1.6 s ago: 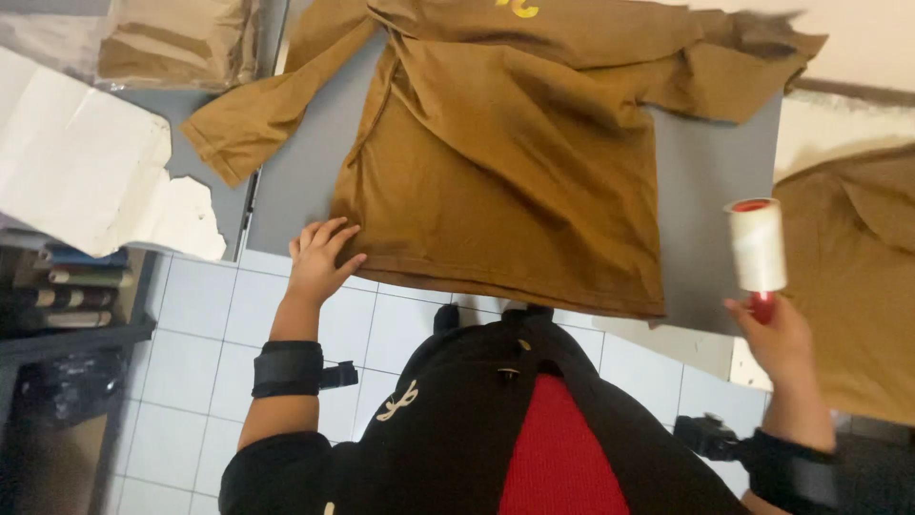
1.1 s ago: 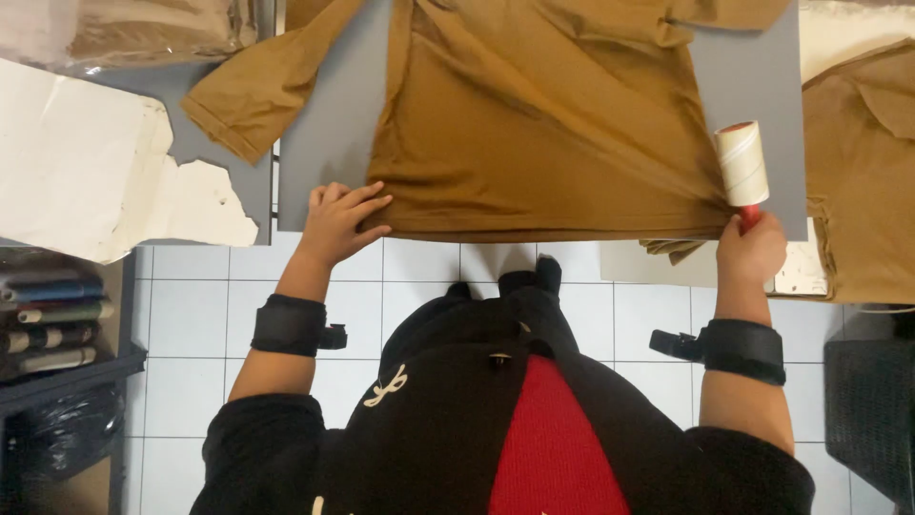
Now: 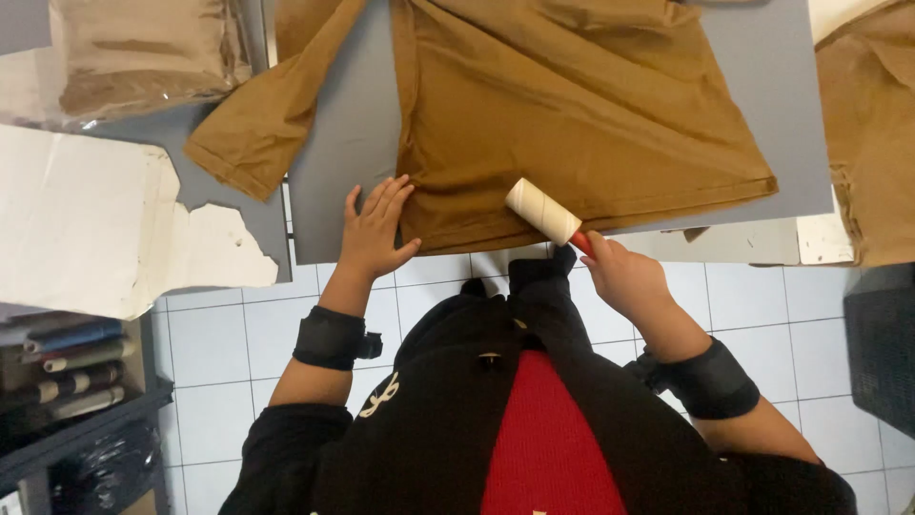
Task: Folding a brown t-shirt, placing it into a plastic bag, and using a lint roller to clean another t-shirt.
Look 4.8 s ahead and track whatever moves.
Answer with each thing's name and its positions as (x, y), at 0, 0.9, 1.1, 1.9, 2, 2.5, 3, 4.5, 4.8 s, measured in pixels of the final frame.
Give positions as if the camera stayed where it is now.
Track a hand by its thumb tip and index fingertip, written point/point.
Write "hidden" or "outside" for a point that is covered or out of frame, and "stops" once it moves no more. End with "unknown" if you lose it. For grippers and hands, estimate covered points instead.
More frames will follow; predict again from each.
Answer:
lint roller with red handle: (552, 219) (742, 167) (590, 223) (693, 175) (583, 191) (463, 213) (670, 114) (541, 204) (672, 152)
left hand: (416, 242)/(411, 191) (417, 241)/(410, 179) (415, 239)/(408, 179) (416, 237)/(408, 176) (420, 233)/(410, 172) (417, 230)/(406, 169) (424, 228)/(414, 173) (415, 214)/(403, 167) (417, 216)/(404, 170)
right hand: (585, 260)/(593, 234) (719, 219)/(745, 214) (612, 267)/(627, 253) (695, 237)/(714, 217) (618, 242)/(625, 229) (518, 245)/(513, 229) (674, 174)/(692, 150) (576, 249)/(576, 225) (675, 213)/(693, 192)

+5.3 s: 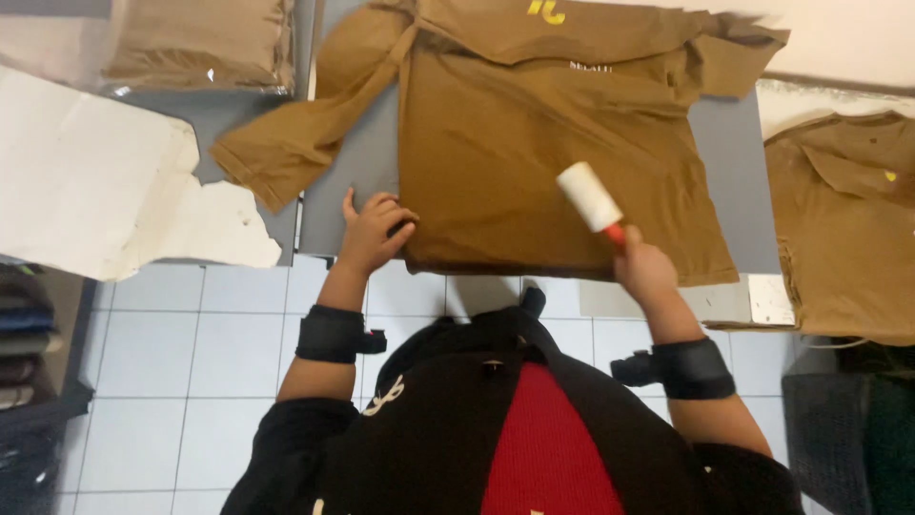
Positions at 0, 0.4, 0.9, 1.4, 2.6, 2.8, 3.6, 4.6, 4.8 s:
brown long-sleeved t-shirt: (546, 140) (542, 149) (550, 166) (545, 158) (545, 175) (543, 178) (553, 180) (548, 191) (549, 195)
lint roller with red handle: (595, 206) (587, 207) (745, 238) (486, 250) (457, 244) (492, 193) (567, 237) (581, 217) (626, 221)
left hand: (414, 235)/(413, 224) (416, 243)/(416, 212) (407, 259)/(407, 257) (425, 246)/(419, 198) (404, 239)/(389, 187) (407, 243)/(396, 196) (411, 247)/(406, 199) (413, 234)/(415, 209) (417, 248)/(413, 212)
right hand: (620, 256)/(631, 240) (611, 255)/(619, 241) (734, 283)/(761, 275) (518, 281)/(534, 272) (491, 266)/(503, 250) (515, 229)/(530, 222) (585, 278)/(599, 274) (596, 255)/(612, 256) (628, 257)/(643, 265)

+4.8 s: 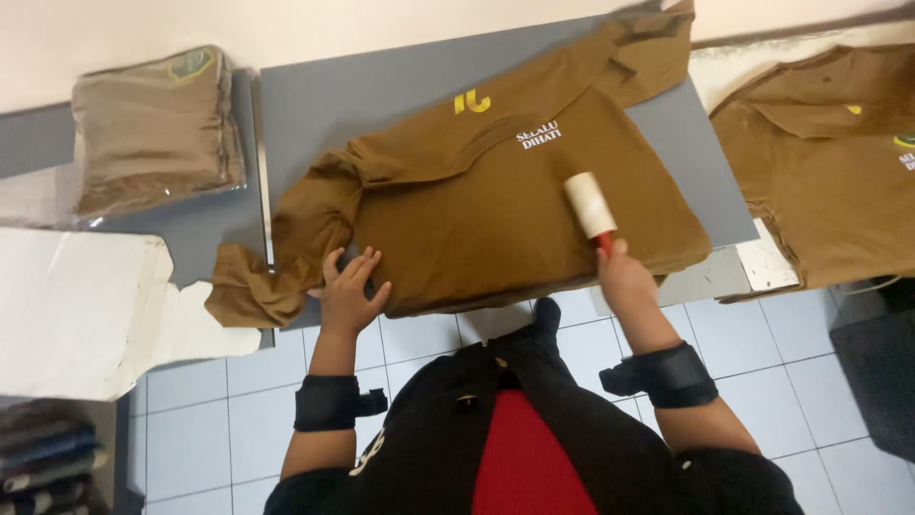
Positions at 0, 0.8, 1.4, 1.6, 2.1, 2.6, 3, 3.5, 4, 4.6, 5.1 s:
brown long-sleeved t-shirt: (503, 207) (515, 208) (510, 205) (500, 205) (498, 207) (497, 208) (497, 211) (498, 213) (492, 222) (488, 226) (483, 214)
lint roller with red handle: (592, 215) (506, 185) (472, 150) (543, 101) (457, 166) (578, 88) (484, 149) (607, 70) (634, 88) (734, 71) (604, 156)
left hand: (386, 285)/(374, 251) (401, 241)/(384, 214) (410, 201)/(378, 188) (393, 194)/(360, 179) (373, 194)/(362, 187) (365, 186)/(363, 180) (359, 195)/(354, 183) (354, 208)/(346, 195) (352, 217)/(343, 203) (343, 212)/(340, 203) (334, 201)/(333, 193)
right hand: (600, 250)/(618, 255) (533, 218)/(547, 215) (503, 170)/(511, 170) (565, 129)/(576, 123) (487, 198)/(499, 187) (595, 124)/(604, 122) (511, 183)/(521, 176) (627, 105)/(633, 104) (670, 118)/(679, 114) (739, 103)/(750, 102) (634, 184)/(651, 179)

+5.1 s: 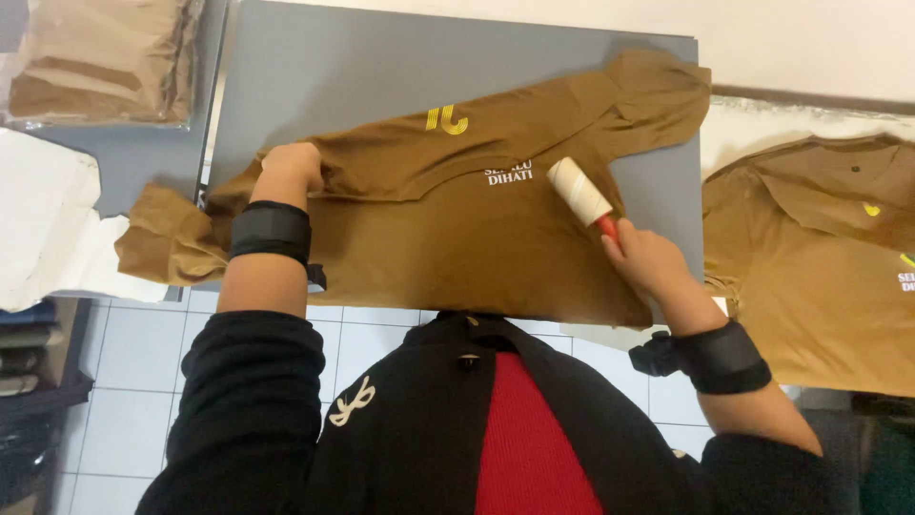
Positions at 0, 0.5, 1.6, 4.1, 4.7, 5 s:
brown long-sleeved t-shirt: (457, 226) (472, 219) (474, 237) hidden (581, 202) (477, 211)
lint roller with red handle: (585, 199) (739, 237) (791, 120) hidden (762, 117) (762, 117)
left hand: (304, 182)/(306, 173) (338, 194)/(322, 175) (337, 207)/(326, 197) unknown
right hand: (607, 236)/(626, 234) (722, 276)/(742, 287) (835, 81)/(855, 73) unknown

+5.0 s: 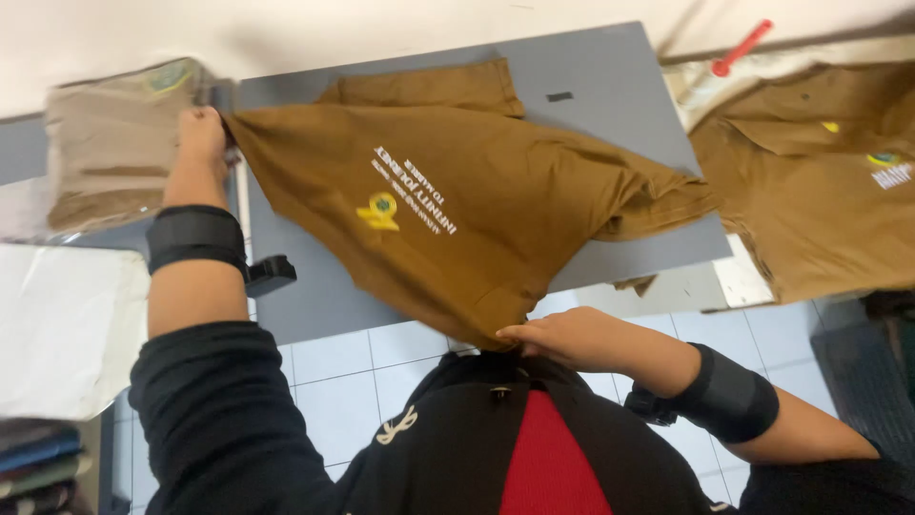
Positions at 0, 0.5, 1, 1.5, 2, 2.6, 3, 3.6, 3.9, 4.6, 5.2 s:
brown long-sleeved t-shirt: (472, 207) (441, 200) (448, 191) (469, 208) (459, 209) (458, 233) (464, 233) (468, 219) (500, 211) (500, 202) (522, 205)
left hand: (216, 105)/(216, 108) (340, 254)/(309, 208) (359, 311)/(333, 242) (339, 316)/(342, 241) (340, 318)/(338, 246) (339, 321)/(340, 252) (340, 318)/(343, 249) (339, 317)/(341, 249) (336, 314)/(343, 249) (340, 310)/(341, 243) (345, 306)/(344, 243)
right hand: (541, 353)/(509, 332) (615, 194)/(619, 153) (670, 174)/(670, 160) (700, 263)/(689, 250) (579, 142)/(594, 144) (491, 137)/(479, 140) (524, 195)/(511, 177) (522, 116)/(537, 107) (598, 36)/(618, 24) (616, 71)/(601, 68) (703, 94)/(717, 59)

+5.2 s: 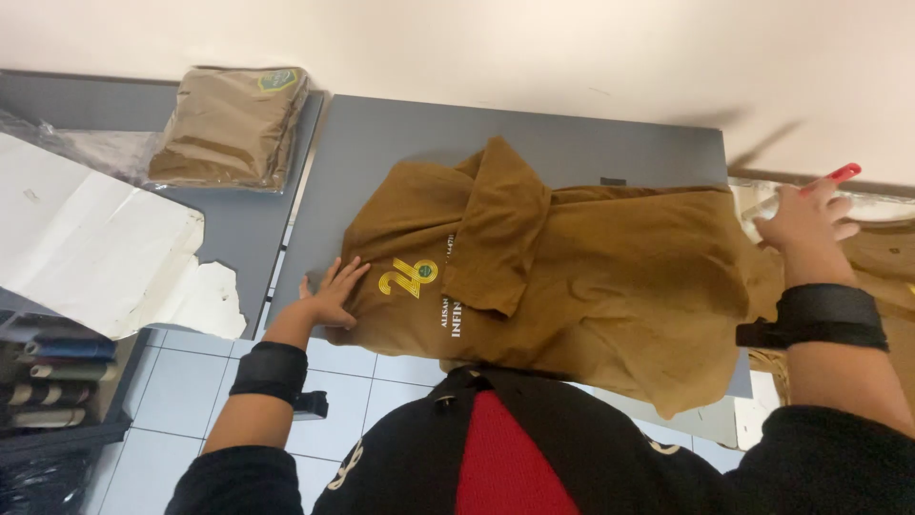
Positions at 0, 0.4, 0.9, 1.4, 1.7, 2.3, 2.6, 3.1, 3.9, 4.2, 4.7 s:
brown long-sleeved t-shirt: (543, 279) (539, 284) (547, 277) (529, 231) (518, 230) (547, 238) (539, 238) (524, 243) (542, 248) stops
lint roller with red handle: (815, 189) (815, 189) (815, 189) (815, 189) (815, 189) (815, 189) (815, 189) (815, 189) (810, 281) (708, 289) (450, 290)
left hand: (349, 326)/(367, 267) (389, 215)/(379, 184) (382, 145)/(380, 142) (429, 149)/(409, 145) (440, 207)/(426, 207) (658, 87)/(650, 89) (563, 246)/(574, 210) (465, 261)/(465, 208) (386, 300)/(374, 258) (377, 309)/(369, 269) (385, 291)/(370, 250)
right hand: (755, 222)/(778, 192) (683, 219)/(684, 183) (691, 173)/(695, 163) (658, 179)/(673, 144) (651, 311)/(639, 263) (677, 341)/(688, 331) (714, 331)/(721, 320) (792, 277)/(798, 243) (838, 290)/(849, 286) (703, 336)/(722, 320) (466, 337)/(476, 313)

